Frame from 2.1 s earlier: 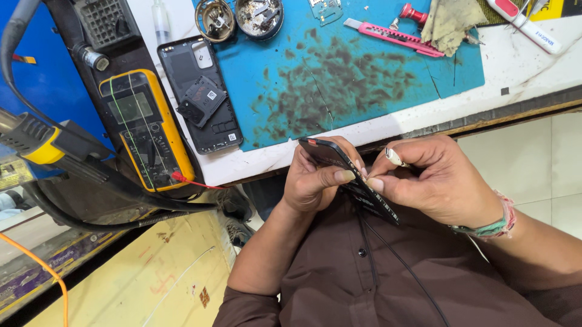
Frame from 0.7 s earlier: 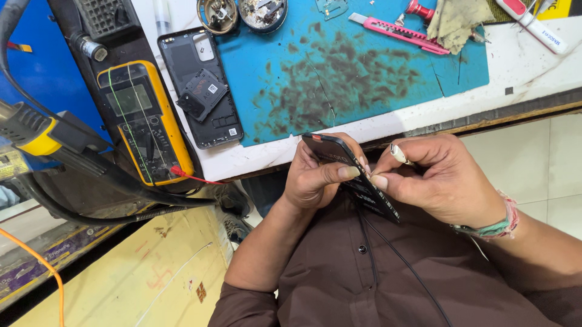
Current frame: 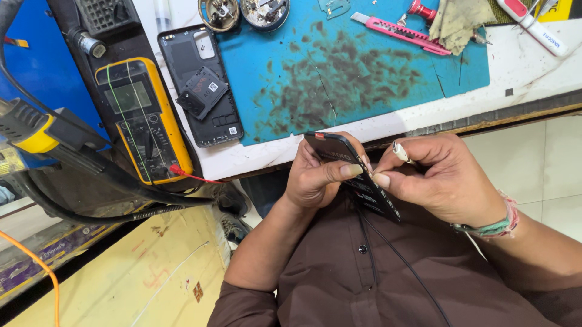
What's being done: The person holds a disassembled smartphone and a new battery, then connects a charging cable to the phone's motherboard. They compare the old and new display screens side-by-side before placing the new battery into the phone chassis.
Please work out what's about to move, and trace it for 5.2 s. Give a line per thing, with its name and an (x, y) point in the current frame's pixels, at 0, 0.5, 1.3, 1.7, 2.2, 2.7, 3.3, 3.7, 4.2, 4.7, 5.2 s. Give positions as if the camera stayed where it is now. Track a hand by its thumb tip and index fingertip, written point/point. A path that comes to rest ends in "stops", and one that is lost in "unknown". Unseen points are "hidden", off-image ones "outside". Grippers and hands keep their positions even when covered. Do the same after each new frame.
opened smartphone chassis with battery: (361, 171) (362, 170) (363, 170) (362, 170) (362, 170) (363, 170) (364, 170) (364, 170) (364, 170) (334, 107) (322, 101)
green-backed display screen: (352, 177) (352, 176) (353, 176) (352, 176) (352, 176) (353, 176) (354, 176) (354, 175) (355, 175) (326, 120) (317, 109)
white charging cable: (400, 152) (401, 150) (401, 148) (400, 148) (400, 148) (400, 148) (401, 148) (401, 147) (401, 146) (418, 122) (401, 123)
left hand: (353, 171)/(357, 163) (354, 168)/(359, 161) (354, 167)/(359, 161) (353, 167)/(358, 161) (353, 167)/(358, 161) (354, 166)/(359, 160) (354, 166)/(359, 160) (355, 166)/(360, 160) (355, 165)/(359, 160) (296, 93)/(288, 79) (281, 90)/(276, 76)
right hand: (384, 181)/(381, 180) (383, 178)/(381, 178) (384, 177)/(382, 178) (384, 177)/(382, 178) (383, 178)/(380, 177) (384, 176)/(382, 177) (384, 177)/(382, 177) (384, 176)/(383, 177) (385, 175)/(383, 176) (421, 132)/(392, 128) (377, 148)/(372, 133)

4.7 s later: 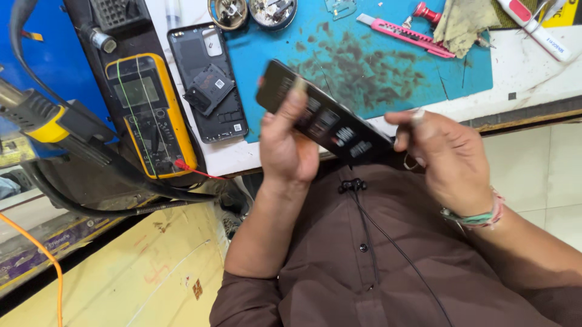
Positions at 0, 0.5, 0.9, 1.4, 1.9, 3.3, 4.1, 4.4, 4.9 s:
opened smartphone chassis with battery: (333, 105) (321, 99) (346, 97) (351, 101) (362, 116) (321, 97) (329, 95) (327, 95) (319, 100)
green-backed display screen: (326, 118) (316, 107) (345, 100) (350, 102) (362, 123) hidden hidden hidden hidden
white charging cable: (416, 120) (400, 122) (429, 98) (428, 100) (446, 112) (317, 81) (309, 67) (308, 67) (318, 82)
left hand: (296, 91)/(288, 77) (281, 87)/(276, 75) (297, 95)/(305, 76) (301, 97)/(309, 81) (324, 135)/(321, 119) (321, 126)/(304, 94) stops
right hand: (419, 130)/(391, 126) (375, 146)/(371, 131) (398, 120)/(402, 124) (401, 122)/(395, 115) (401, 127)/(401, 111) (324, 92)/(317, 74) (323, 84)/(313, 69) (322, 83)/(312, 70) (327, 96)/(321, 76)

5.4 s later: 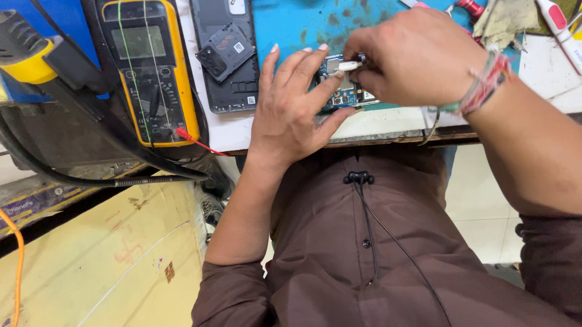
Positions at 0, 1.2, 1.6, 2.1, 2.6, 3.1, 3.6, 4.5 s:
opened smartphone chassis with battery: (355, 84) (347, 86) (342, 88) (344, 83) (343, 83) (342, 83) (357, 87) (364, 82)
white charging cable: (348, 66) (341, 80) (336, 84) (353, 76) (347, 70) (348, 81) (345, 75) (358, 55)
right hand: (362, 78)/(361, 63) (359, 81)/(350, 72) (354, 87)/(352, 78) (362, 89)/(358, 71) (356, 82)/(358, 66) (361, 88)/(363, 75) (366, 77)/(343, 69) (367, 74)/(358, 61)

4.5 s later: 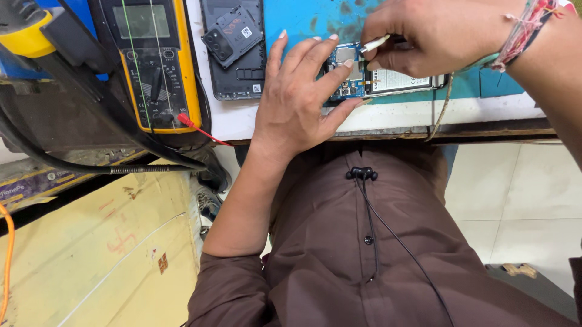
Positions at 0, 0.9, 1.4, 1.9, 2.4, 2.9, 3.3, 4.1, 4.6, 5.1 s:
opened smartphone chassis with battery: (380, 73) (383, 69) (402, 65) (405, 60) (406, 62) (414, 57) (420, 57) (409, 38) (345, 40) (331, 51)
green-backed display screen: hidden (413, 47) (417, 60) (417, 60) (417, 60) (417, 60) (417, 60) (417, 60) (417, 60) (420, 69)
white charging cable: (374, 45) (448, 17) (517, 23) (453, 39) (459, 33) (485, 37) (507, 25) (511, 45) (460, 41) (443, 37)
left hand: (359, 103)/(347, 68) (357, 105)/(347, 66) (399, 102)/(404, 14) (402, 93)/(402, 14) (404, 95)/(394, 44) (406, 93)/(385, 58) (411, 93)/(387, 60) (400, 79)/(365, 51) (351, 76)/(307, 54) (339, 86)/(295, 76)
right hand: (382, 65)/(374, 50) (417, 59)/(442, 15) (486, 30)/(498, 21) (444, 48)/(453, 37) (448, 49)/(453, 43) (470, 46)/(473, 33) (489, 37)/(490, 17) (496, 56)/(501, 30) (438, 89)/(461, 28) (421, 100)/(448, 34)

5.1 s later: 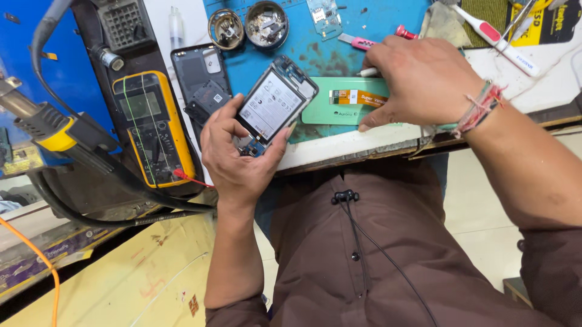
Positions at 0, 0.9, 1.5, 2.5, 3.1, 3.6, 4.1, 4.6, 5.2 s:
opened smartphone chassis with battery: (271, 106) (284, 105) stops
green-backed display screen: (359, 101) (433, 42) (410, 67) (395, 73) stops
silver-backed display screen: hidden (219, 46) (309, 71) (333, 76) stops
white charging cable: (369, 72) (423, 149) (403, 159) (400, 152) stops
left hand: (286, 131)/(244, 133) (248, 82)/(253, 44) (338, 119)/(321, 83) (345, 116)/(341, 93) (346, 115)/(340, 93) (348, 116)/(343, 96) (336, 113)/(342, 94) (322, 107)/(341, 96) (317, 107)/(339, 91)
right hand: (367, 126)/(374, 68) (429, 51)/(420, 37) (409, 90)/(404, 64) (395, 93)/(393, 78) unknown

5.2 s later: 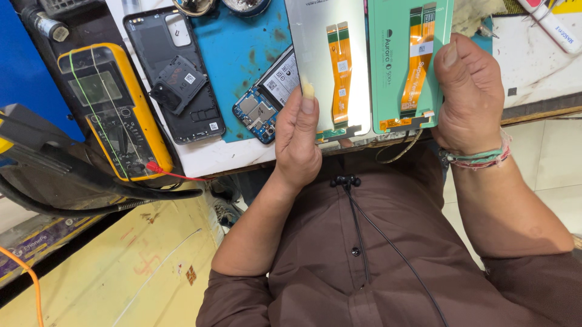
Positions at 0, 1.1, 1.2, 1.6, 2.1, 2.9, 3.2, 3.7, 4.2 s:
green-backed display screen: (408, 56) (410, 55) (409, 55) (408, 54) (410, 55) (411, 55) (411, 55) (411, 54) (450, 53)
silver-backed display screen: (331, 59) (328, 59) (328, 59) (329, 58) (328, 58) (327, 58) (327, 59) (326, 58) (337, 37)
left hand: (308, 101)/(335, 78) (339, 108)/(343, 87) (339, 108)/(343, 87) (338, 107)/(341, 84) (328, 105)/(340, 81) (327, 105)/(339, 79) (328, 105)/(340, 79) (326, 103)/(338, 77) (344, 73)/(346, 46)
right hand: (453, 54)/(417, 57) (439, 65)/(419, 45) (427, 73)/(418, 47) (419, 74)/(418, 56) (421, 72)/(419, 57) unknown

